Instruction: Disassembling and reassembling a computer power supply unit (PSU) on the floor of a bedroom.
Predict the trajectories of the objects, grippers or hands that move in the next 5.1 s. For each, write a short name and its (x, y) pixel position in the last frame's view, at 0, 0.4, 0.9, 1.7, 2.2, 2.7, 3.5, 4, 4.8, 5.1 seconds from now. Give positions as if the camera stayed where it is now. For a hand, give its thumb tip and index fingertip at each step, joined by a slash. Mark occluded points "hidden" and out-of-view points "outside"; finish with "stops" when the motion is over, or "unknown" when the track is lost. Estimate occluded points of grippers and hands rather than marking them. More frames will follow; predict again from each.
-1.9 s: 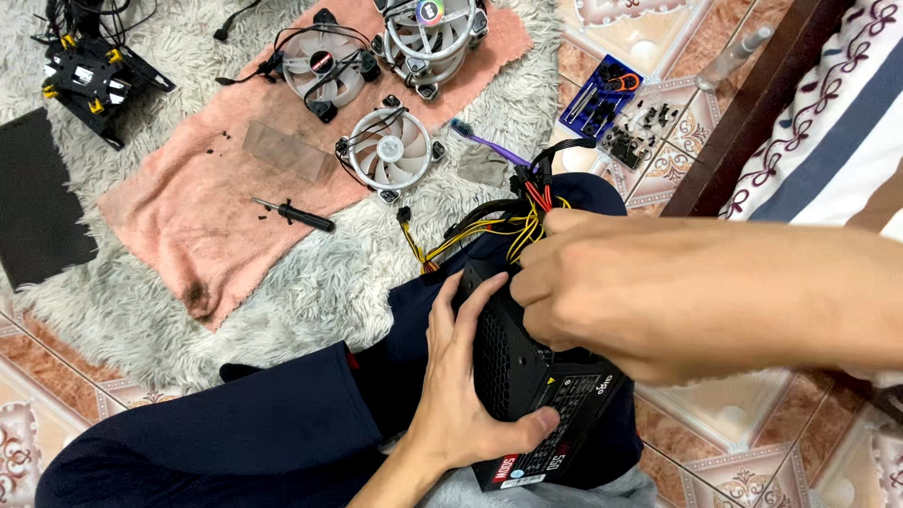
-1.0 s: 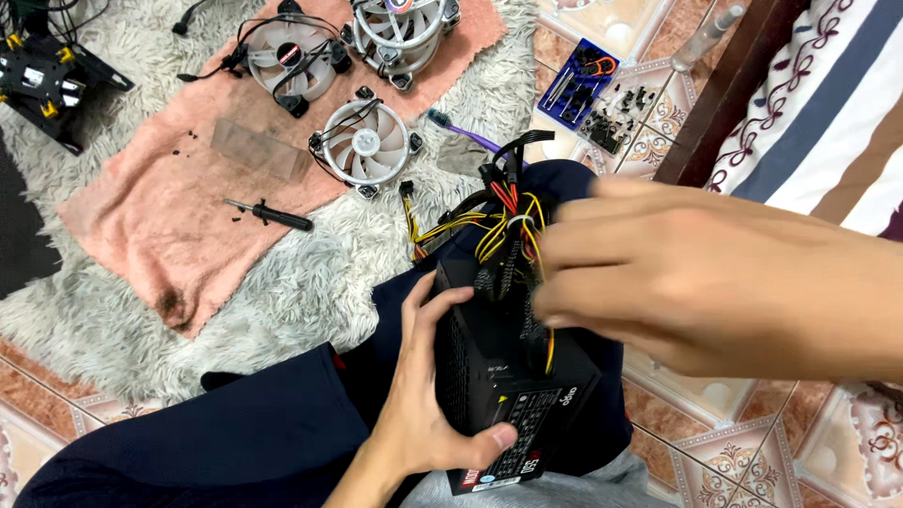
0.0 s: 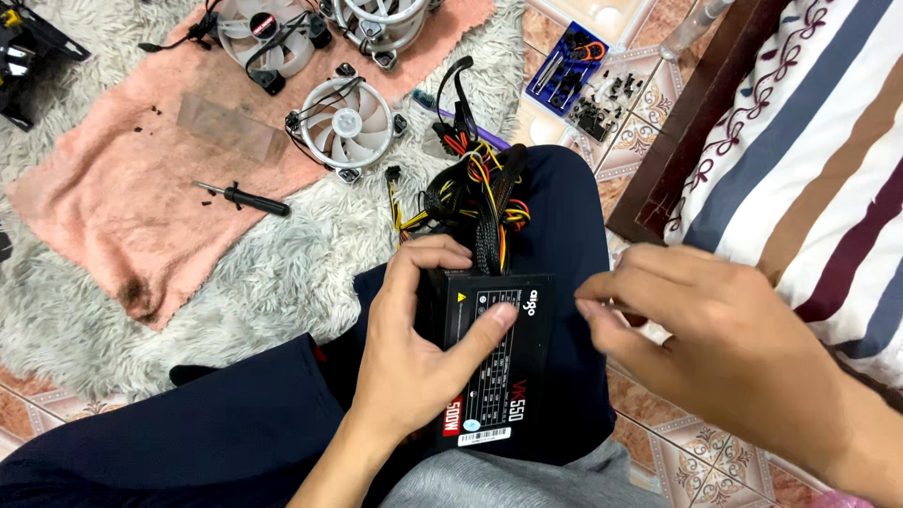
black power supply unit with cables: (491, 353) (480, 353) (466, 365) (449, 357) (462, 350) (458, 349) (455, 339) (464, 351) (481, 356) (460, 354)
black power supply cover with honeycomb grille: (491, 358) (480, 356) (466, 368) (449, 360) (462, 353) (458, 352) (455, 341) (464, 354) (477, 359) (460, 357)
thin silver precision screwdriver: (610, 303) (588, 366) (580, 371) (569, 365) (573, 367) (567, 357) (597, 360) (566, 352) hidden hidden
left hand: (502, 307)/(461, 270) (485, 298)/(458, 263) (471, 305)/(443, 272) (446, 298)/(426, 268) (469, 325)/(425, 236) (485, 331)/(428, 249) (471, 319)/(419, 229) (506, 374)/(397, 256) (527, 376)/(418, 271) (510, 374)/(394, 265)
right hand: (583, 310)/(584, 303) (560, 373)/(556, 361) (545, 372)/(550, 375) (534, 370)/(550, 383) (539, 363)/(541, 373) (532, 357)/(546, 366) (567, 357)/(602, 374) (533, 358)/(579, 365) (563, 355)/(560, 361) (519, 361)/(565, 360)

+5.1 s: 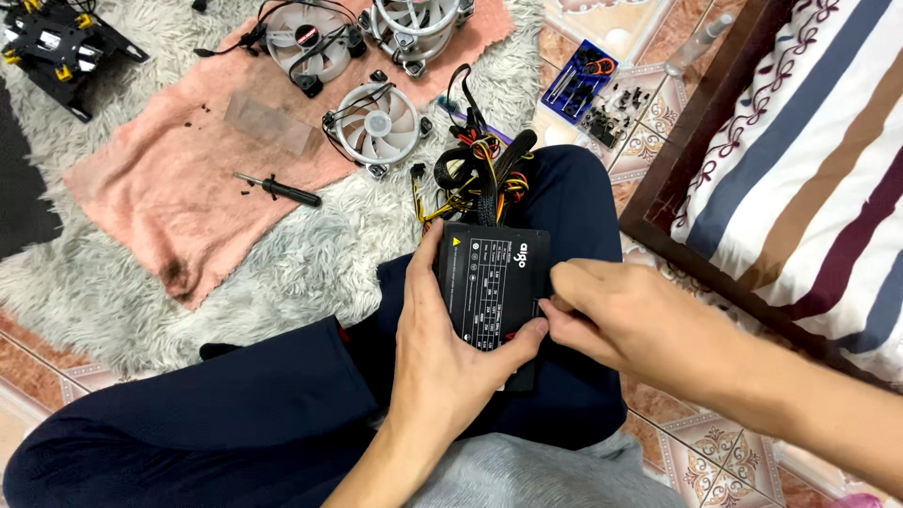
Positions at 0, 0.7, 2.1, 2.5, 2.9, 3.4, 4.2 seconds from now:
black power supply unit with cables: (491, 303) (483, 298) (493, 295) (494, 308) (449, 297) (472, 304) (474, 261)
black power supply cover with honeycomb grille: (491, 306) (483, 303) (442, 307) (477, 320) (409, 288) (331, 308) (192, 247)
black Aigo cooling fan: hidden hidden hidden hidden (389, 285) (407, 261) (426, 235)
left hand: (536, 322)/(434, 224) (533, 322)/(427, 228) (427, 317)/(443, 253) (459, 329)/(411, 212) (456, 351)/(332, 190) (354, 363)/(181, 203) (11, 277)/(121, 209)
right hand: (542, 317)/(584, 315) (540, 318)/(569, 319) (515, 285)/(517, 214) (543, 304)/(519, 270) (490, 312)/(466, 278) (498, 315)/(486, 273) (518, 262)/(507, 237)

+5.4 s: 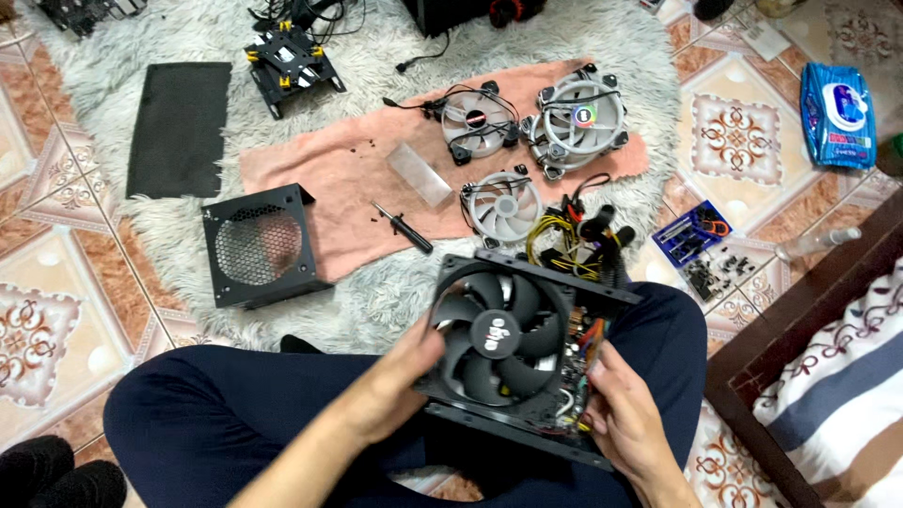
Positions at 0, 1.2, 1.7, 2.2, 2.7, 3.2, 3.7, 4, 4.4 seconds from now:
black power supply unit with cables: (533, 360) (509, 400) (515, 394) (520, 389) (529, 390) (530, 394) (527, 389) stops
black Aigo cooling fan: (495, 334) (490, 388) (506, 389) (505, 381) (505, 390) (504, 382) (508, 384) stops
left hand: (439, 343)/(471, 296) (457, 373)/(454, 317) (469, 371)/(459, 316) (469, 348)/(465, 323) (472, 355)/(489, 339) (464, 359)/(478, 378) (464, 358)/(454, 396) (468, 355)/(463, 392) (472, 352)/(484, 341)
right hand: (588, 364)/(569, 342) (708, 363)/(706, 352) (574, 406)/(573, 374) (585, 384)/(568, 369) (588, 431)/(580, 411) (579, 430)/(590, 415) (588, 426)/(577, 415) (577, 464)/(565, 461) (572, 457)/(565, 462)

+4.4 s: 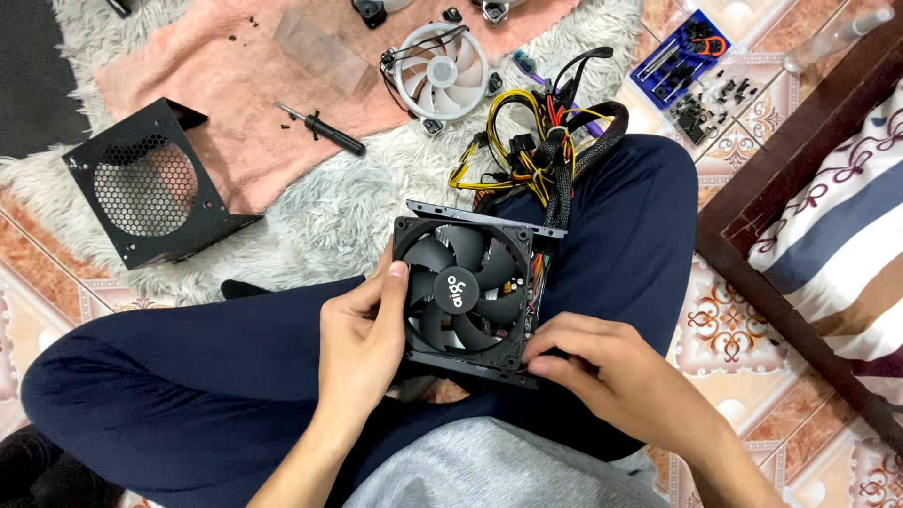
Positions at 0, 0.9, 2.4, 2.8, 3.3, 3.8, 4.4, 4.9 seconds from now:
black power supply unit with cables: (476, 294) (474, 305) (474, 304) (478, 304) (473, 320) (464, 336) (451, 308) (456, 299)
black Aigo cooling fan: (456, 291) (486, 277) (477, 305) (480, 303) (451, 323) (452, 343) (461, 304) (484, 292)
left hand: (401, 268)/(419, 251) (380, 269)/(384, 237) (393, 277)/(381, 260) (409, 226)/(429, 214) (368, 249)/(413, 247) (347, 294)/(388, 272) (357, 249)/(398, 240) (366, 242)/(399, 239)
right hand: (532, 363)/(527, 368) (564, 258)/(536, 218) (541, 335)/(547, 302) (599, 312)/(594, 287) (560, 277)/(545, 241) (536, 270)/(525, 239) (531, 312)/(524, 278) (550, 300)/(542, 271)

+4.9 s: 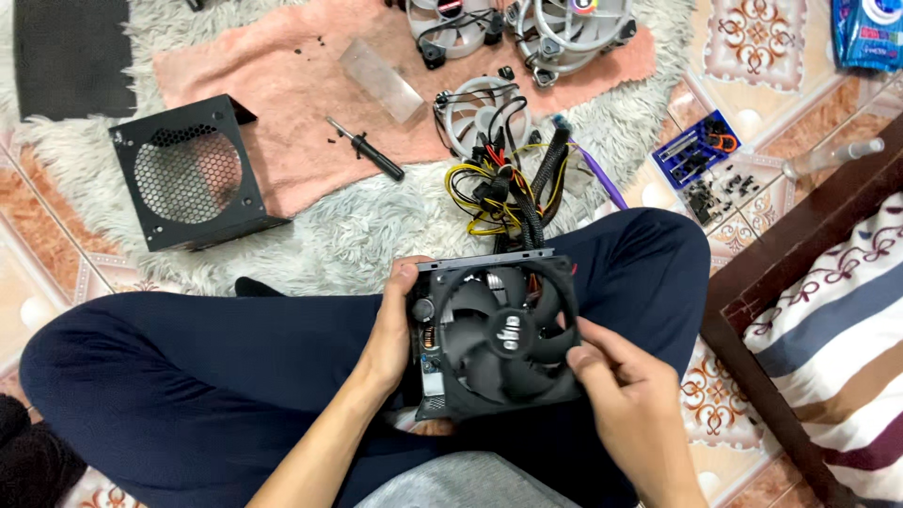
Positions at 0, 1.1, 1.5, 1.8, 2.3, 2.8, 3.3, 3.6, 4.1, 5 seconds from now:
black power supply unit with cables: (483, 336) (478, 340) (478, 338) (479, 338) (480, 338) (485, 334) (484, 336) (485, 336) (485, 333) (468, 347)
black Aigo cooling fan: (509, 333) (553, 365) (532, 335) (518, 333) (516, 330) (499, 328) (502, 335) (501, 334) (658, 307) (508, 316)
left hand: (407, 267)/(435, 269) (407, 277)/(437, 275) (415, 275)/(437, 274) (421, 278)/(439, 270) (443, 291)/(438, 272) (453, 309)/(437, 274) (441, 298)/(437, 274) (440, 293)/(436, 268) (409, 268)/(438, 272) (395, 291)/(433, 266)
right hand: (575, 351)/(567, 322) (549, 297)/(523, 296) (534, 266)/(517, 282) (536, 262)/(551, 258) (571, 305)/(563, 270) (554, 300)/(553, 276) (555, 300)/(551, 275) (545, 301)/(552, 271) (703, 268)/(700, 249) (505, 405)/(508, 348)

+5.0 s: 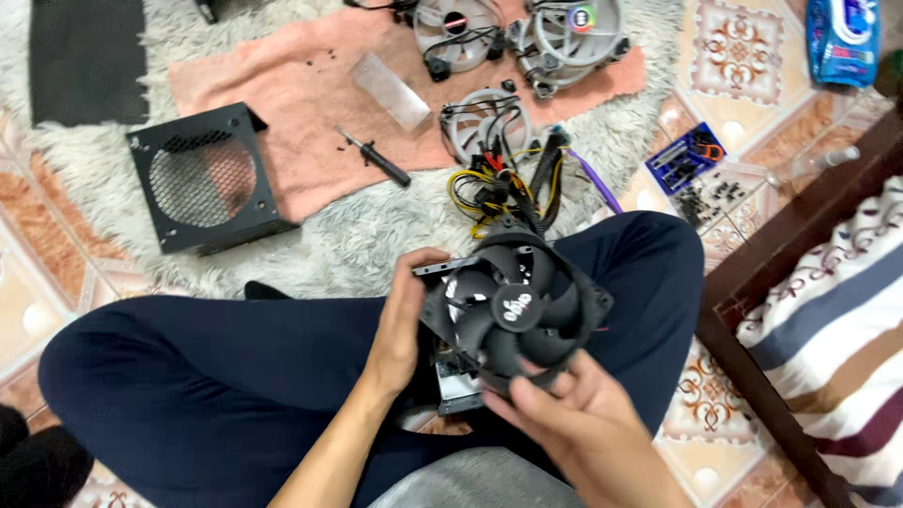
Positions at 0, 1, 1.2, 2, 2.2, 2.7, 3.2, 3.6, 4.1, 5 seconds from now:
black power supply unit with cables: (480, 336) (505, 332) (503, 328) (501, 330) (502, 342) (489, 353) (505, 344) (513, 358) (562, 369) (503, 331)
black Aigo cooling fan: (516, 308) (494, 319) (505, 316) (504, 329) (505, 342) (497, 348) (501, 342) (506, 377) (601, 370) (505, 326)
left hand: (412, 281)/(444, 261) (428, 265)/(461, 265) (441, 268)/(445, 237) (427, 257)/(460, 261) (422, 268)/(460, 274) (424, 272)/(448, 285) (434, 305)/(463, 276) (433, 401)/(433, 311) (476, 403)/(470, 340) (441, 319)/(428, 282)
right hand: (516, 391)/(516, 339) (557, 305)/(545, 272) (549, 300)/(533, 280) (555, 321)/(541, 316) (555, 324)/(549, 290) (598, 322)/(585, 322) (571, 402)/(544, 403) (555, 410)/(551, 337) (630, 370)/(596, 335) (544, 351)/(534, 306)

